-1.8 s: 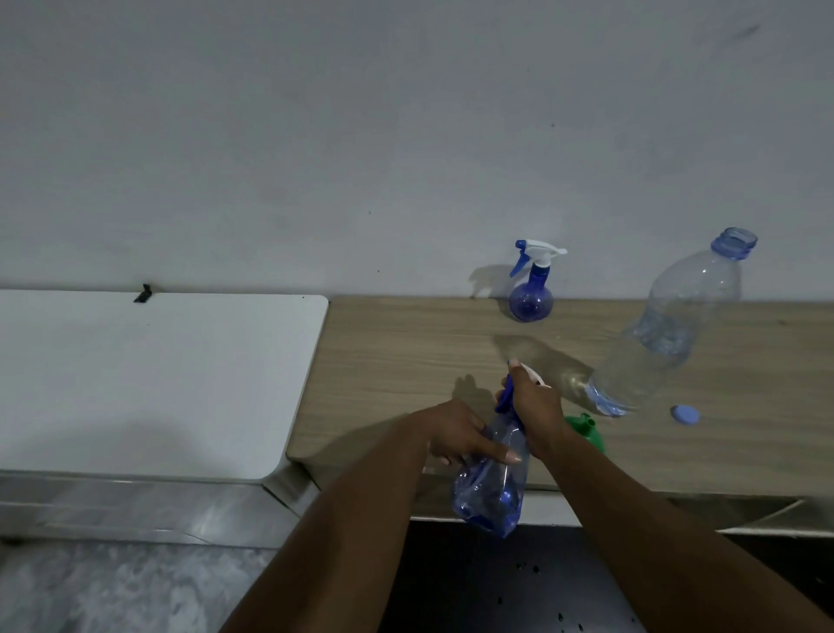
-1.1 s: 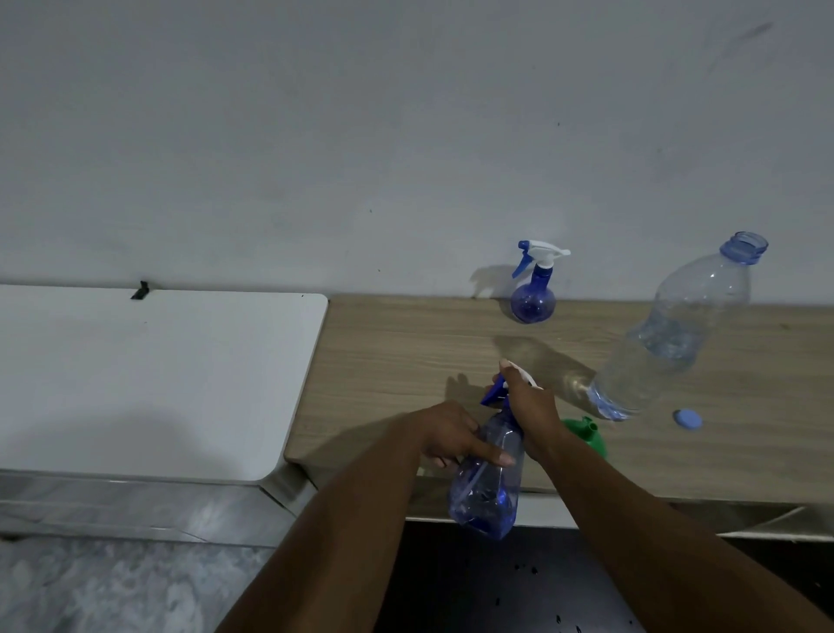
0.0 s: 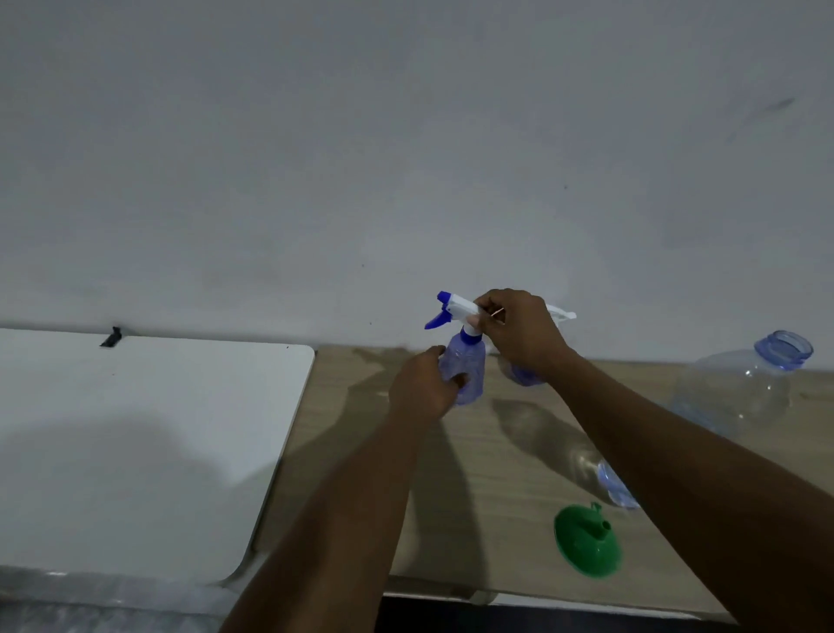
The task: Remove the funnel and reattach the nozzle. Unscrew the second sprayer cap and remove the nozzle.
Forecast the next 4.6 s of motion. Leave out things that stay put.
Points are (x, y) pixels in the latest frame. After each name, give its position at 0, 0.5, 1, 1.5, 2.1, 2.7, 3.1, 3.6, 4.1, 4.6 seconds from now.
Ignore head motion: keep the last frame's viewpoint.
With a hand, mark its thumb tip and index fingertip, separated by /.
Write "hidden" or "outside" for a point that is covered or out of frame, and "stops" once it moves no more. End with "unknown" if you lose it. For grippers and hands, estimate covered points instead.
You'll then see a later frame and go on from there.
light blue conical spray bottle: (464, 355) (461, 335) stops
dark blue round sprayer bottle: (524, 373) (524, 373) (524, 373) (533, 367) (508, 412) (476, 497) (471, 497) (469, 497) (472, 495) (476, 496)
white and blue spray nozzle with tube: (558, 313) (558, 313) (547, 323) (537, 332) (506, 354) (466, 440) (466, 446) (463, 442) (467, 440) (469, 440)
left hand: (463, 376)/(452, 369) (468, 363)/(459, 343) (459, 359)/(454, 358) (532, 398)/(519, 362) (520, 432)/(505, 398) (485, 507)/(470, 476) (491, 513)/(472, 475) (499, 518)/(472, 470) stops
right hand: (473, 316)/(474, 315) (470, 298)/(466, 295) (512, 287)/(516, 279) (542, 342)/(543, 331) (505, 375)/(511, 360) (470, 467)/(480, 442) (470, 467)/(474, 446) (468, 465)/(468, 432) (462, 490)/(465, 431) (466, 479)/(469, 425)

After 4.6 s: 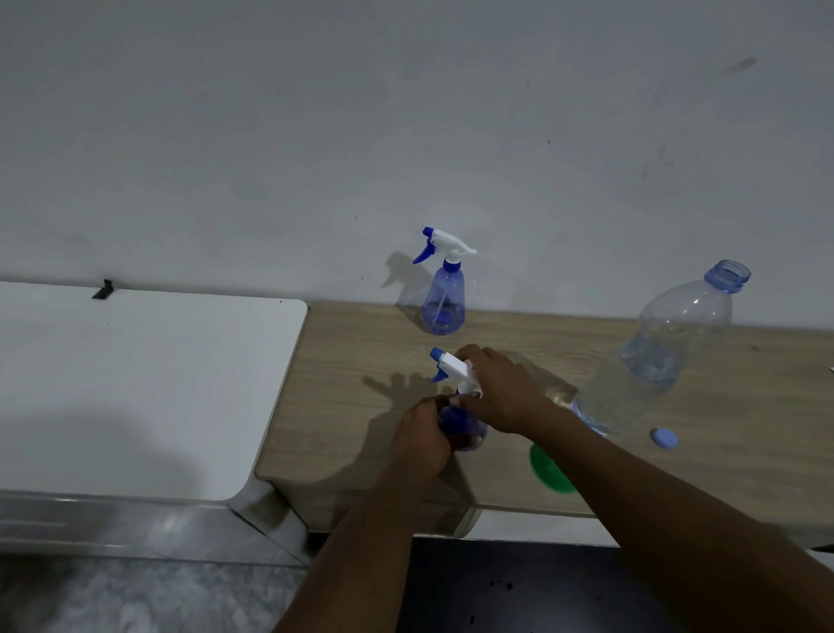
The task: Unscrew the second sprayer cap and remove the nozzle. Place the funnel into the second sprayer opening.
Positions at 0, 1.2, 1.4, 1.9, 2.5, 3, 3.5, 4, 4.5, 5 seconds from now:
white and blue spray nozzle with tube: (456, 369) (496, 299) (543, 289) (510, 378) (511, 394) stops
green plastic funnel: (553, 469) (553, 469) (553, 469) (553, 469) (559, 466) (538, 438) (475, 348) (459, 372) (466, 374) (466, 374)
left hand: (482, 440)/(458, 406) (482, 440)/(461, 407) (471, 442)/(449, 407) (464, 444)/(440, 405) (477, 442)/(451, 404) (477, 442)/(452, 404) (475, 443)/(453, 403) (475, 440)/(453, 401) (480, 444)/(459, 406) (492, 444)/(471, 406)
right hand: (452, 404)/(456, 359) (487, 327)/(500, 300) (528, 309)/(544, 296) (499, 394)/(513, 390) (524, 441)/(543, 411) (523, 420)/(539, 398) (482, 340)/(503, 337) (454, 405)/(484, 374) (511, 382)/(548, 361) (620, 340)/(698, 338)

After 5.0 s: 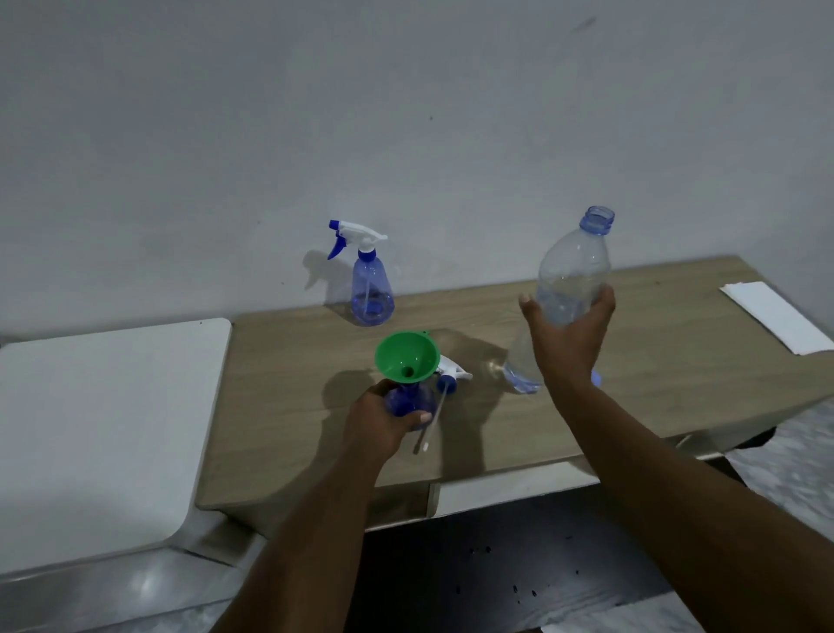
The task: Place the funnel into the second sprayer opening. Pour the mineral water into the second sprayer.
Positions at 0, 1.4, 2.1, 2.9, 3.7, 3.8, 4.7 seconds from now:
large clear water bottle: (562, 304) (488, 335) (510, 340) (513, 336) stops
right hand: (524, 296)/(592, 282) (470, 343)/(475, 294) (496, 343)/(480, 298) (497, 338)/(472, 295) (501, 332)/(472, 290) (500, 332)/(471, 289) (501, 338)/(478, 296)

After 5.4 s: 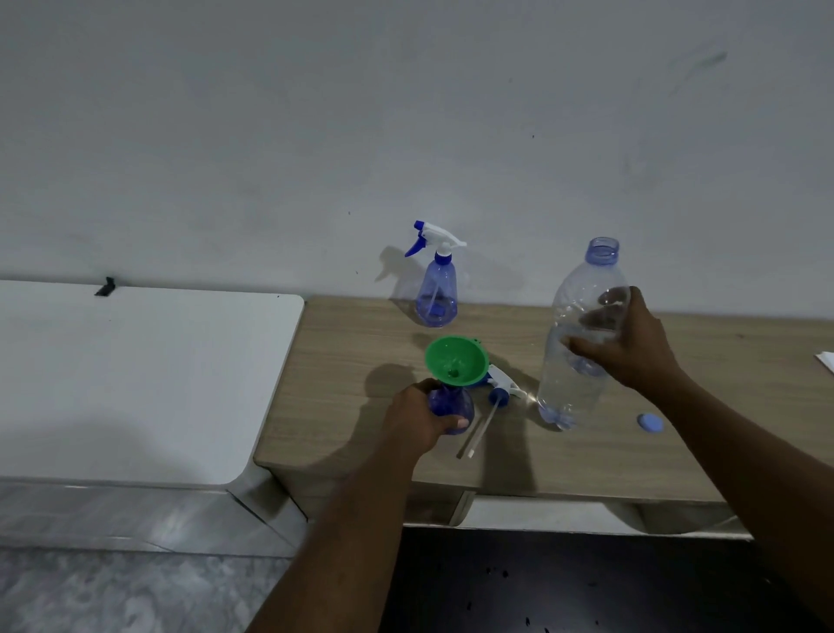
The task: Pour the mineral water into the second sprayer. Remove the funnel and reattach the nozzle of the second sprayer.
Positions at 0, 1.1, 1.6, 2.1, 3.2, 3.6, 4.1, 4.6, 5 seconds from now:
green plastic funnel: (456, 360) (456, 360) (457, 361) (455, 356) (464, 354) (474, 350) (483, 373) (519, 403) (510, 426)
large clear water bottle: (581, 339) (606, 331) stops
left hand: (470, 427)/(450, 391) (470, 425)/(454, 392) (463, 421)/(446, 398) (454, 415)/(444, 397) (472, 424)/(451, 388) stops
right hand: (562, 343)/(598, 304) (455, 375)/(511, 333) (429, 387)/(475, 320) (428, 381)/(475, 316) (441, 375)/(479, 316) (457, 370)/(474, 315) (488, 368)/(481, 355) (507, 421)/(529, 402) (492, 444)/(524, 419)

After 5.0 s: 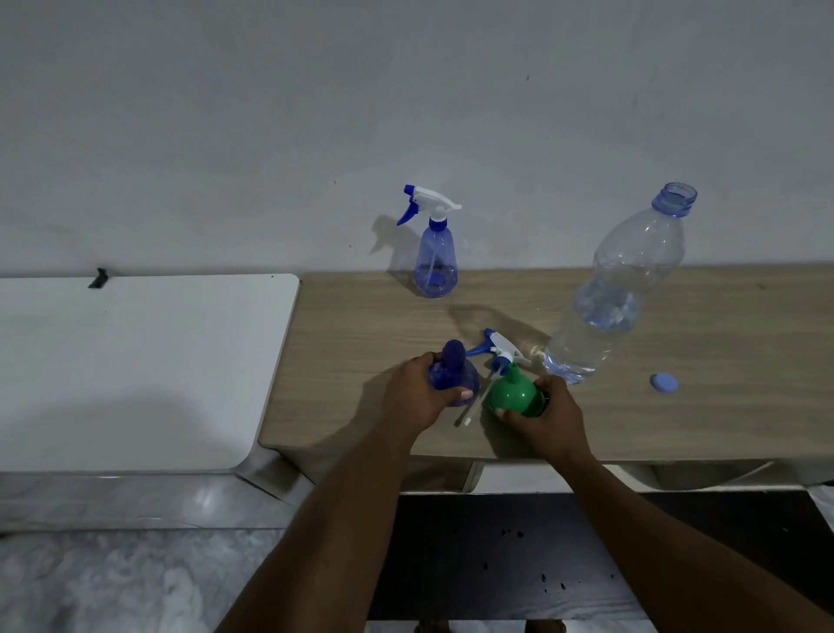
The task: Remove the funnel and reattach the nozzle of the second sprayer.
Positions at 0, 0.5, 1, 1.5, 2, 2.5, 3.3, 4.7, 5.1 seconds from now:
white and blue spray nozzle with tube: (502, 347) (502, 345) (490, 334) (477, 326) (468, 313) (466, 235) (432, 308) (418, 312) (417, 313)
green plastic funnel: (515, 395) (497, 398) stops
left hand: (474, 395)/(449, 363) (470, 393)/(446, 360) (456, 389)/(433, 356) (457, 391)/(435, 357) (456, 392)/(436, 359) (465, 390)/(441, 356) (461, 386)/(444, 357) (451, 391)/(439, 367) (449, 388)/(441, 363)
right hand: (498, 414)/(530, 387) (504, 360)/(517, 350) (492, 358)/(512, 349) (475, 347)/(496, 352) (473, 338)/(493, 337) (477, 266)/(485, 275) (446, 342)/(458, 322) (434, 347)/(446, 321) (436, 347)/(445, 322)

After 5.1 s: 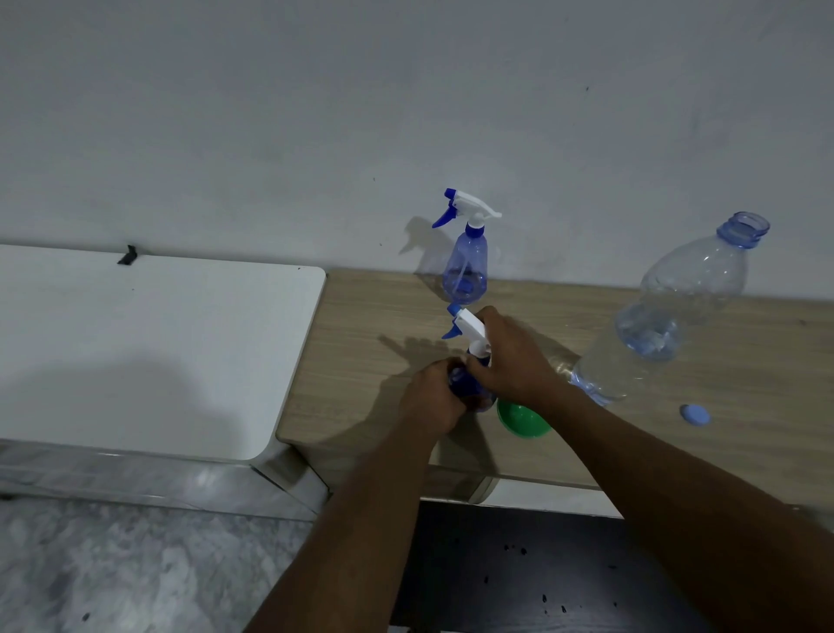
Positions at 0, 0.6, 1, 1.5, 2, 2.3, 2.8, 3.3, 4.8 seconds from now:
dark blue round sprayer bottle: (469, 384) (470, 384) (471, 384) (468, 384) (469, 385) (471, 392) (461, 430) (462, 464) (473, 420)
white and blue spray nozzle with tube: (470, 328) (473, 332) (473, 332) (473, 331) (475, 330) (492, 326) (492, 343) (495, 373) (490, 327)
left hand: (473, 400)/(466, 373) (486, 401)/(471, 373) (490, 402)/(472, 372) (481, 399)/(469, 377) (485, 402)/(471, 370) (481, 426)/(458, 364) (472, 457)/(457, 410) (471, 480)/(460, 448) (485, 438)/(465, 407)
right hand: (466, 358)/(476, 333) (465, 363)/(475, 335) (470, 362)/(477, 334) (467, 362)/(476, 335) (464, 357)/(477, 334) (474, 349)/(488, 336) (472, 344)/(475, 330) (477, 364)/(465, 379) (482, 327)/(481, 338)

